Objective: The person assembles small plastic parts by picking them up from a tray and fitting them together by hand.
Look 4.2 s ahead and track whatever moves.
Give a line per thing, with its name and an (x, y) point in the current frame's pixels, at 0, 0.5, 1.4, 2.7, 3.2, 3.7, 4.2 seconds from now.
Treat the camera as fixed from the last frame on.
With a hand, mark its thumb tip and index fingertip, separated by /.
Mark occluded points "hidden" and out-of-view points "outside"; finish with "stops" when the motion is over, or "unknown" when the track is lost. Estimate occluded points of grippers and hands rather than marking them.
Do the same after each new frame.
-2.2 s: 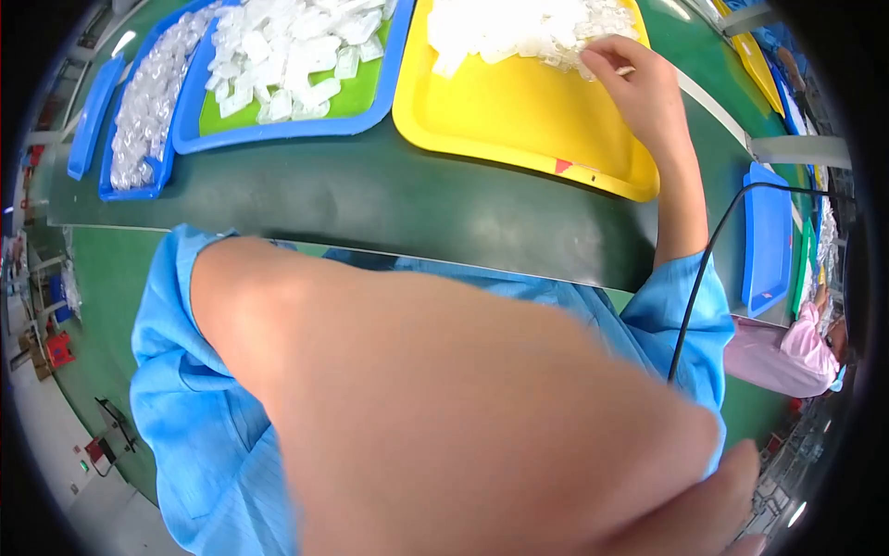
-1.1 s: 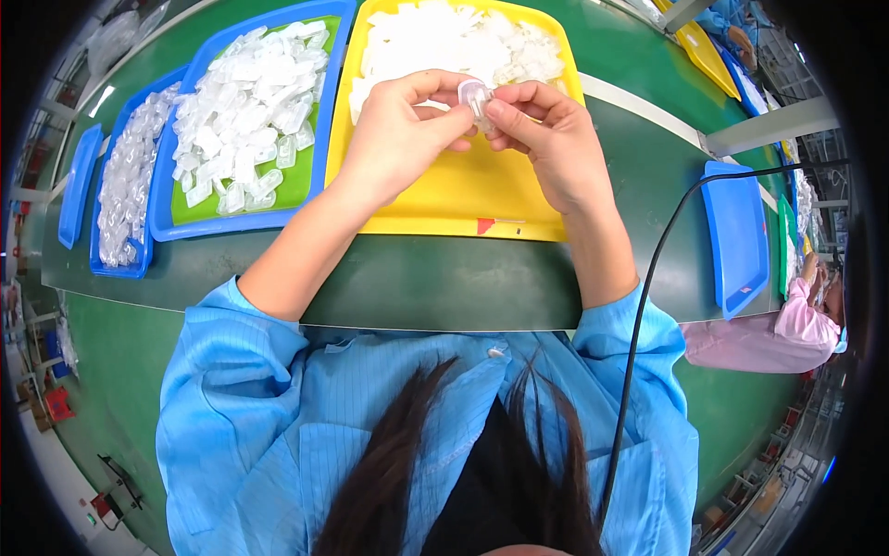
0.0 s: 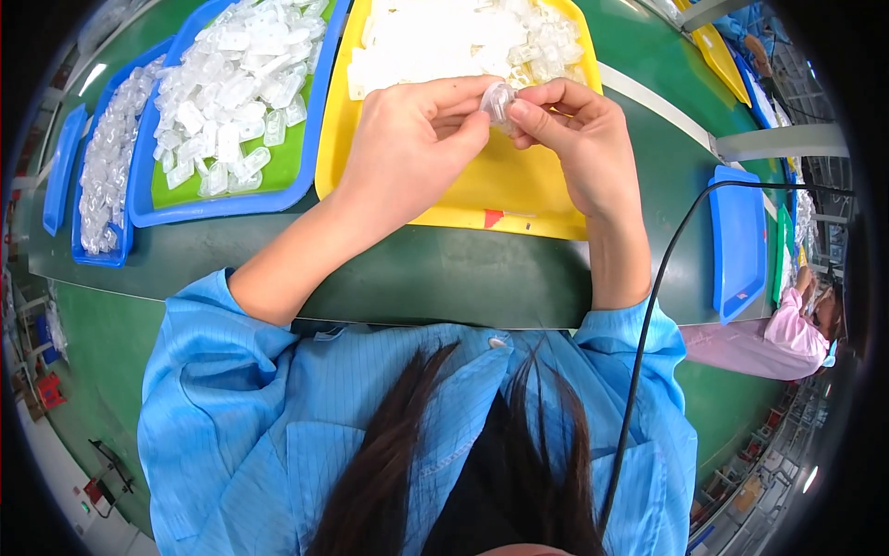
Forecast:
small clear plastic clip: (506, 108) (506, 100) (506, 103) (510, 100) (502, 88) (489, 104) (491, 108)
left hand: (483, 115)/(497, 86) (475, 115)/(491, 80) (488, 116)/(504, 80) (489, 120)/(503, 91) (495, 120)/(492, 81) (507, 124)/(504, 102) (490, 107)/(501, 90)
right hand: (515, 106)/(514, 102) (511, 100)/(515, 96) (513, 105)/(517, 101) (510, 104)/(517, 102) (500, 97)/(511, 94) (514, 127)/(525, 108) (518, 123)/(539, 99)

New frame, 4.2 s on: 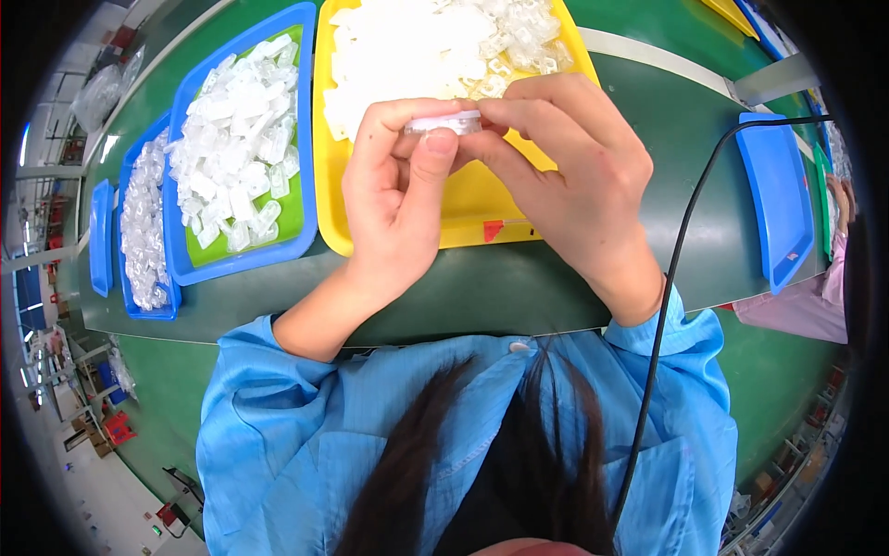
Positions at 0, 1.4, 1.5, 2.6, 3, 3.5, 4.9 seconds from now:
translucent white plastic housing: (443, 122) (452, 119) (446, 117) (451, 114) (458, 109) (462, 117) hidden
left hand: (441, 131)/(452, 106) (442, 148)/(455, 99) (446, 141)/(458, 100) (435, 94)/(470, 130) (452, 105)/(480, 125) (457, 101)/(480, 125) (299, 67)/(309, 33)
right hand: (488, 132)/(496, 103) (471, 138)/(486, 116) (471, 145)/(485, 119) (471, 101)/(461, 150) (467, 112)/(463, 150) (475, 96)/(479, 155) (550, 81)/(551, 72)

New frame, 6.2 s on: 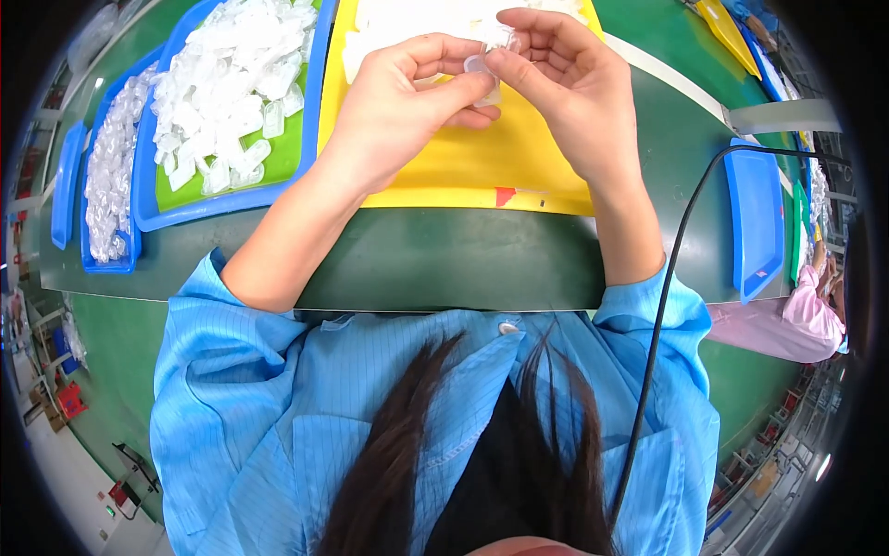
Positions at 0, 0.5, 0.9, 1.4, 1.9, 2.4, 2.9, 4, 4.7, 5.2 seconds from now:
translucent white plastic housing: (482, 81) (465, 60) (482, 66) (488, 68) (489, 80) (484, 88) (488, 80) (473, 77) stops
small clear plastic clip: (497, 40) (483, 70) (493, 78) (494, 79) (497, 86) (493, 92) (493, 84) (475, 81) (480, 88) (482, 84)
left hand: (483, 81)/(489, 54) (469, 79)/(472, 48) (477, 83)/(488, 59) (478, 85)/(489, 58) (473, 97)/(490, 78) (468, 101)/(490, 89) (475, 106)/(495, 87) (496, 100)/(491, 68) (471, 82)/(489, 73) (471, 76)/(491, 73)
right hand: (493, 62)/(496, 38) (497, 81)/(496, 60) (506, 81)/(502, 69) (504, 82)/(504, 69) (504, 90)/(509, 83) (499, 95)/(504, 89) (499, 87)/(504, 82) (500, 103)/(508, 84) (498, 99)/(515, 69) (499, 99)/(522, 87)

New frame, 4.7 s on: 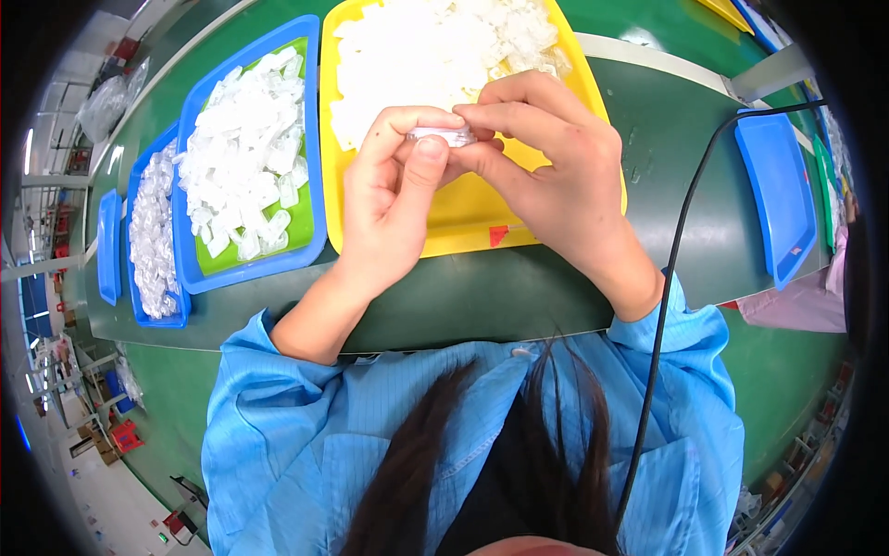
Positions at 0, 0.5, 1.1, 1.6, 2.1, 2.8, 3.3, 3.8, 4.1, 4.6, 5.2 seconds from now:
translucent white plastic housing: (440, 135) (439, 130) (437, 125) (457, 147) (449, 143) (449, 132) hidden hidden hidden hidden hidden
small clear plastic clip: (446, 139) (446, 136) (444, 130) (460, 152) (451, 148) (450, 137) hidden hidden hidden hidden hidden
translucent white plastic housing: hidden hidden hidden hidden hidden hidden (454, 129) (452, 134) (445, 115) (449, 99) (477, 121)
small clear plastic clip: hidden hidden hidden hidden hidden hidden hidden (518, 105) (534, 97) (459, 111) (478, 130)
left hand: (434, 138)/(452, 121) (429, 134)/(454, 120) (422, 121)/(442, 111) (449, 118)/(467, 150) (435, 113)/(468, 140) (436, 108)/(468, 101) (217, 84)/(207, 75) (437, 129)/(465, 117) (437, 126)/(442, 115) (445, 121)/(450, 91) (462, 143)/(468, 107)
right hand: (469, 143)/(474, 112) (469, 143)/(484, 128) (459, 144)/(485, 140) (463, 129)/(480, 173) (453, 129)/(481, 178) (457, 123)/(475, 172) (542, 79)/(557, 76) (549, 88)/(521, 87) (547, 95)/(535, 84) (474, 113)/(475, 103) (485, 125)/(489, 118)

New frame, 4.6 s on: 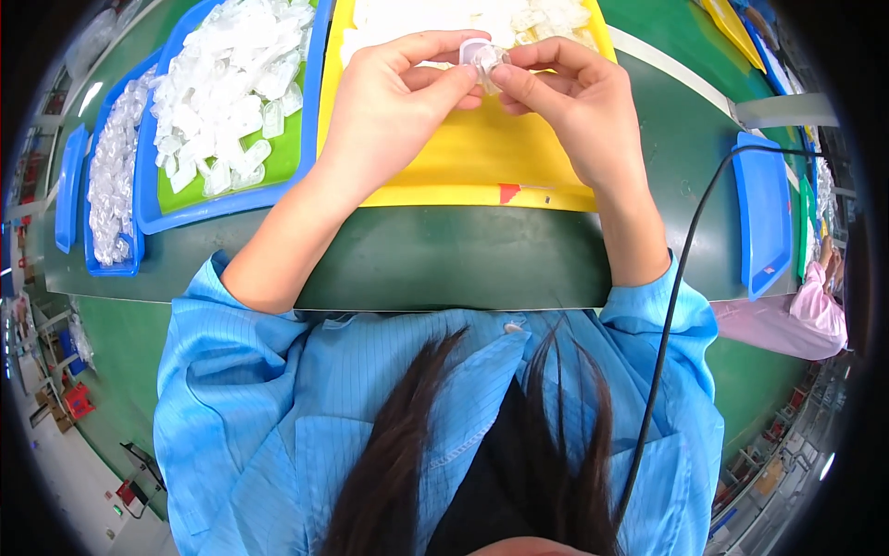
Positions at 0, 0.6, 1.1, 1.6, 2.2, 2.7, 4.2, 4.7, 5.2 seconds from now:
translucent white plastic housing: (475, 54) (500, 81) (527, 60) (516, 39) (488, 50) (494, 62) (504, 67) (513, 69) (506, 73)
small clear plastic clip: (489, 65) (507, 87) (531, 58) (519, 34) (516, 51) (503, 66) (510, 67) (516, 65) (509, 71)
left hand: (474, 71)/(482, 44) (490, 96)/(500, 63) (525, 99)/(555, 67) (509, 56)/(520, 19) (477, 52)/(487, 25) (483, 75)/(496, 49) (484, 70)/(504, 42) (488, 87)/(505, 39) (488, 97)/(496, 42)
right hand: (507, 69)/(505, 62) (517, 83)/(518, 79) (524, 71)/(530, 63) (521, 41)/(528, 42) (525, 57)/(529, 51) (513, 71)/(511, 63) (522, 74)/(523, 65) (522, 74)/(524, 66) (512, 75)/(518, 70)

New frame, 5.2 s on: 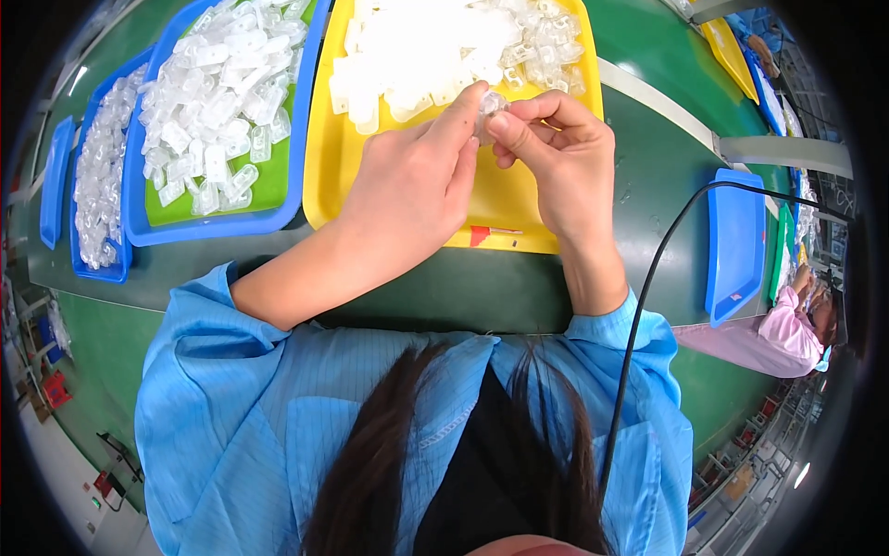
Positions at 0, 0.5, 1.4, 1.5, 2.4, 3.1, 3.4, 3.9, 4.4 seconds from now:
translucent white plastic housing: (489, 113) (481, 105) (469, 132) (469, 133) (476, 120) (478, 125) (482, 120) stops
small clear plastic clip: (492, 118) (482, 111) (472, 135) (473, 137) (483, 127) stops
left hand: (468, 144)/(482, 89) (475, 134)/(479, 98) (485, 143)/(471, 114) (486, 144)/(473, 115) (472, 131)/(477, 107) (476, 127)/(491, 121) (477, 126)/(495, 118) (480, 125)/(491, 114) (469, 100)/(480, 102)
right hand: (494, 122)/(501, 116) (485, 120)/(505, 99) (485, 149)/(505, 138) (485, 149)/(505, 137) (501, 142)/(524, 129) (493, 150)/(522, 135) (505, 141)/(535, 129) (496, 147)/(526, 143) (492, 146)/(516, 145)

